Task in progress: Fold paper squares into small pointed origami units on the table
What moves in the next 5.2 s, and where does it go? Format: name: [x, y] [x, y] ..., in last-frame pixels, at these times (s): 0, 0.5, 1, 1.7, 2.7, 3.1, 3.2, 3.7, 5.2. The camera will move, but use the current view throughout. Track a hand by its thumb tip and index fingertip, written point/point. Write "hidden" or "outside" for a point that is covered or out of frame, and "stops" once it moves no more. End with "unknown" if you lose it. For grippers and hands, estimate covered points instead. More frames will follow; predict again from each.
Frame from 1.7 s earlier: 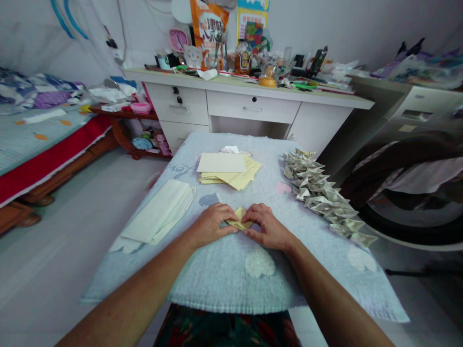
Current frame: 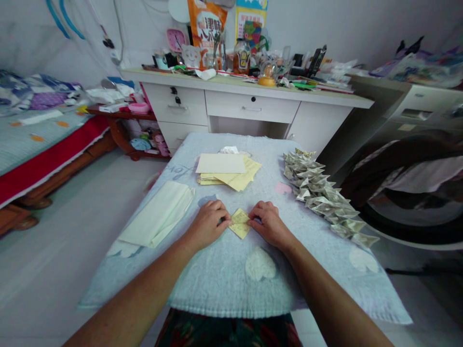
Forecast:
left hand: [231, 222]/[229, 223] [230, 219]/[228, 222] [229, 219]/[225, 224] [230, 220]/[241, 217] [227, 221]/[224, 217] [227, 221]/[224, 218] [227, 222]/[224, 219] [215, 219]/[219, 214] unknown
right hand: [248, 222]/[248, 222] [249, 216]/[251, 220] [249, 217]/[253, 221] [252, 217]/[256, 219] [240, 219]/[245, 213] [253, 219]/[254, 210] [255, 218]/[255, 211] [238, 228]/[234, 224] [238, 231]/[235, 224]

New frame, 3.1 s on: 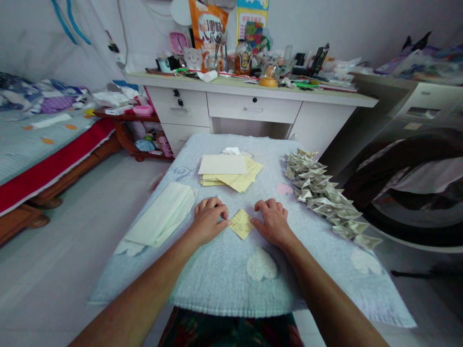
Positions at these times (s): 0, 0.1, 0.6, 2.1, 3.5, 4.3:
white tissue sheet: [154, 213] [154, 213] [154, 213] hidden [143, 188] [144, 190]
left hand: [229, 222]/[226, 219] [229, 222]/[226, 219] [217, 219]/[221, 215] unknown
right hand: [254, 219]/[255, 210] [257, 219]/[256, 211] [240, 229]/[236, 225] stops

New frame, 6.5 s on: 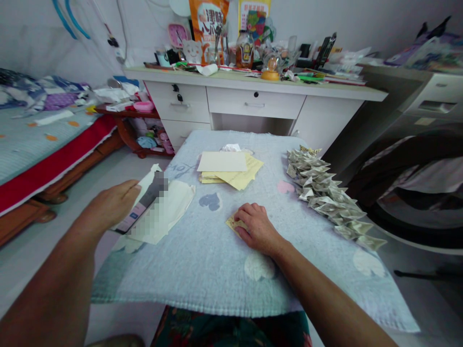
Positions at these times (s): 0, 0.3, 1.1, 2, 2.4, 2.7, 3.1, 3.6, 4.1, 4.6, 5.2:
small folded yellow paper: [237, 225] [236, 224] [236, 225] [235, 224] [235, 224] [236, 225] [236, 224] [238, 222] [239, 223] [243, 221] [245, 208]
white tissue sheet: [142, 189] [142, 189] [142, 189] [143, 191] [146, 193] [154, 197] [152, 209] stops
right hand: [238, 229]/[235, 222] [238, 230]/[235, 222] [237, 229]/[235, 222] [238, 229]/[235, 222] [238, 229]/[235, 222] [237, 229]/[235, 222] [237, 230]/[235, 222] [239, 234]/[236, 212] [239, 240]/[237, 215] [242, 238]/[241, 205] [246, 219]/[250, 204]

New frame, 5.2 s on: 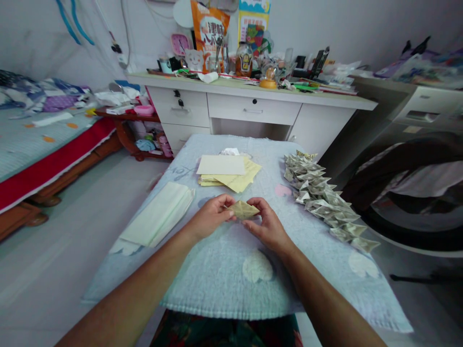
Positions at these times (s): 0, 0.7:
small folded yellow paper: [244, 210] [242, 222]
left hand: [235, 214]/[235, 209] [233, 229]/[235, 231]
right hand: [244, 221]/[248, 207] [250, 228]/[243, 226]

